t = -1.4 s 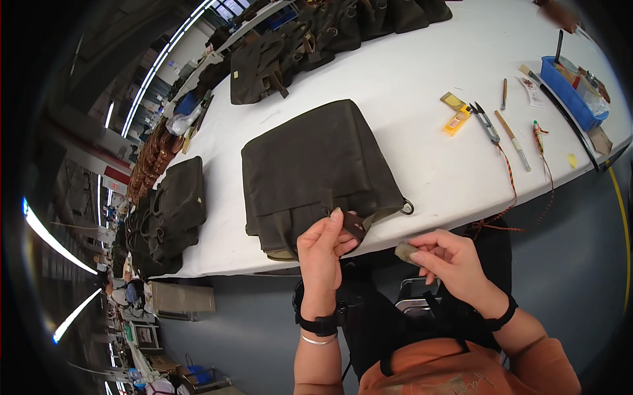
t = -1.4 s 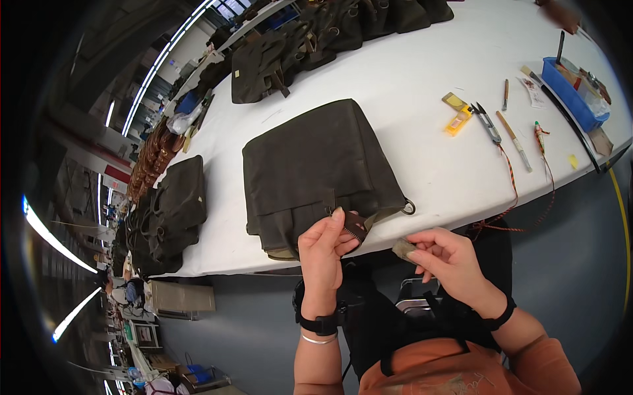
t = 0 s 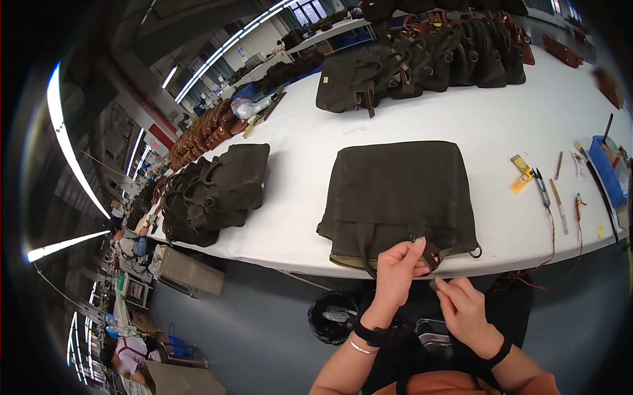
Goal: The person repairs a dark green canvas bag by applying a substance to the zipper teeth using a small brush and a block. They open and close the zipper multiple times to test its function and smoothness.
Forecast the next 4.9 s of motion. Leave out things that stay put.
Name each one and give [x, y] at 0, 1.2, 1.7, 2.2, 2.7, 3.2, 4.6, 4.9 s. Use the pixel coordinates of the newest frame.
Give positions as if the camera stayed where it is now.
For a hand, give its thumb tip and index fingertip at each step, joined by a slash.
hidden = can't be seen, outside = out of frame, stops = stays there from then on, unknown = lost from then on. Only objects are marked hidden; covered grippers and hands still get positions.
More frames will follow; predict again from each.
dark green canvas bag: [400, 204] [403, 205] [406, 203] [404, 201] [394, 184] [406, 200] stops
small grey-brown block: [435, 285] [448, 302] [472, 280] [494, 255] [515, 228] stops
left hand: [419, 239]/[426, 254] [409, 236]/[422, 246] [403, 232]/[418, 241] [407, 233]/[420, 242] [381, 213]/[398, 221] [410, 231]/[425, 238] [428, 263]/[423, 249] [428, 263]/[425, 248]
right hand: [440, 291]/[440, 275] [453, 305]/[447, 297] [420, 288]/[420, 290] [461, 288]/[459, 295] [516, 194]/[513, 196] [482, 252]/[476, 247] [448, 265]/[449, 257] [443, 262]/[448, 257]

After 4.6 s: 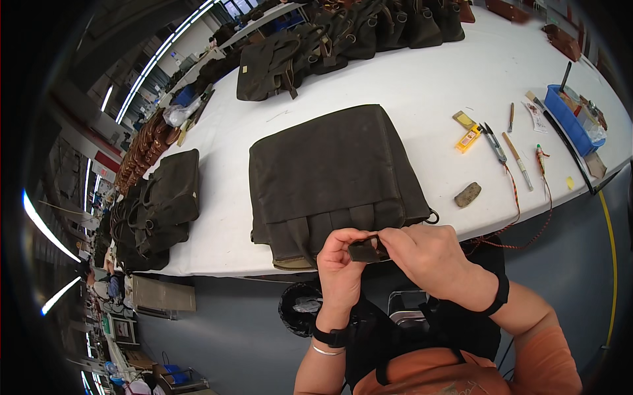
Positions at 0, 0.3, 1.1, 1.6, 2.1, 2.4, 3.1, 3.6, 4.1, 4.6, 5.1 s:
left hand: [371, 248]/[362, 234] [370, 249]/[364, 232] [372, 244]/[375, 229] [375, 250]/[377, 233] [377, 247]/[378, 232] [382, 252]/[375, 232] [381, 253]/[377, 234] [371, 243]/[381, 241] [371, 264]/[381, 254] [392, 285]/[403, 262] [394, 285]/[405, 267]
right hand: [393, 248]/[392, 239] [387, 245]/[390, 239] [399, 233]/[401, 228] [388, 250]/[386, 240] [426, 215]/[428, 211] [410, 236]/[417, 236] [410, 238]/[412, 230] [426, 230]/[429, 222] [407, 255]/[411, 244] [427, 240]/[429, 231] [414, 255]/[416, 251]

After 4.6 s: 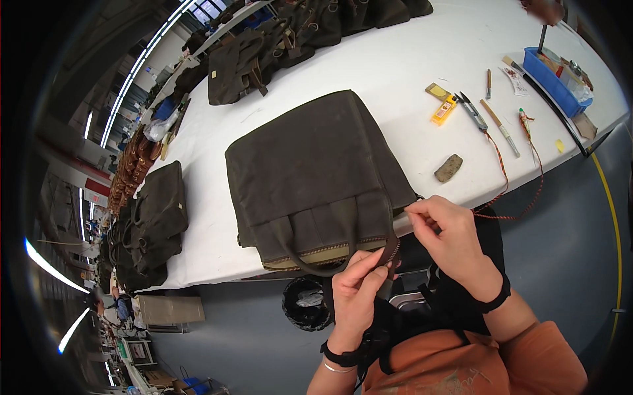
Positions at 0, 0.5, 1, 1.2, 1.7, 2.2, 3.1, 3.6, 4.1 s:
right hand: [412, 220]/[412, 211] [398, 238]/[400, 234] [392, 230]/[404, 240] [400, 223]/[404, 237] [400, 260]/[402, 256] [404, 258]/[408, 252] [406, 261]/[407, 254] [410, 261]/[412, 253] [414, 249]/[418, 247]

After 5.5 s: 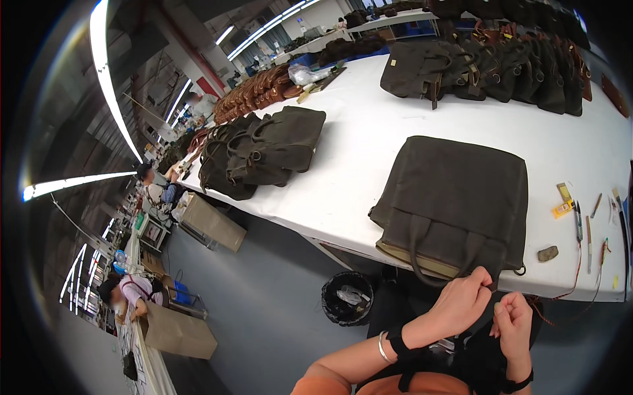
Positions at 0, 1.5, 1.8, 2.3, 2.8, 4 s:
dark green canvas bag: [455, 205] [449, 219] [456, 222] [454, 226] [471, 205] [471, 204]
left hand: [491, 284]/[484, 286] [384, 258]/[392, 273] [420, 263]/[427, 275] [398, 280]/[413, 271] [450, 256]/[445, 266] [422, 242]/[428, 253]
right hand: [496, 305]/[499, 309] [493, 266]/[479, 261] [490, 266]/[475, 269] [445, 297]/[437, 292] [479, 281]/[473, 277] [428, 334]/[429, 333]

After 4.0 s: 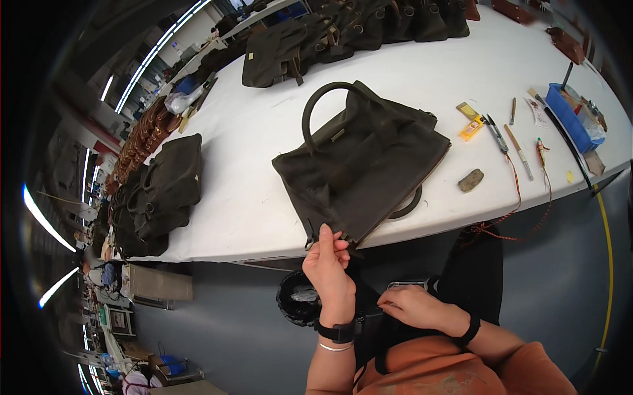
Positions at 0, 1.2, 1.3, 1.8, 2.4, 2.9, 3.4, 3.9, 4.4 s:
dark green canvas bag: [361, 166] [346, 178] [346, 177] [326, 188] [319, 191] [323, 194] [332, 218] [335, 211] [336, 194]
left hand: [323, 226]/[336, 234] [311, 256]/[310, 253] [314, 255]/[311, 252] [267, 247]/[276, 255] [275, 222]/[254, 203] [255, 218]/[248, 207] [245, 230]/[243, 191] [264, 164]/[263, 172] [261, 161]/[255, 156]
right hand: [382, 308]/[384, 305] [397, 281]/[402, 286] [394, 280]/[399, 285] [427, 224]/[425, 226] [396, 197]/[389, 161] [415, 195]/[398, 154] [423, 198]/[418, 156] [347, 137]/[360, 134] [343, 125]/[361, 124]

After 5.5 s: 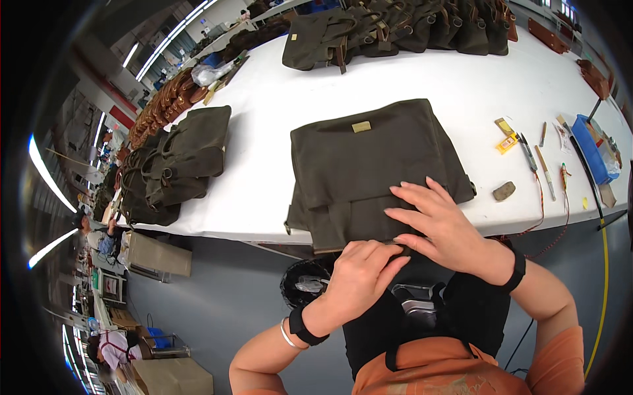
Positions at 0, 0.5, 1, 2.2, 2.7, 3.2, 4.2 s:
small grey-brown block: [507, 190] [507, 190] [507, 190] [507, 190] [502, 191] [454, 212] [470, 218]
left hand: [398, 258]/[395, 248] [330, 219]/[333, 218] [322, 208]/[327, 228] [428, 266]/[430, 261] [432, 233]/[445, 233] [434, 236]/[442, 224] [431, 236]/[439, 224]
right hand: [404, 239]/[396, 210] [400, 250]/[392, 231] [389, 272]/[383, 243] [473, 210]/[475, 189] [500, 199]/[498, 193] [454, 227]/[455, 207] [465, 233]/[470, 214]

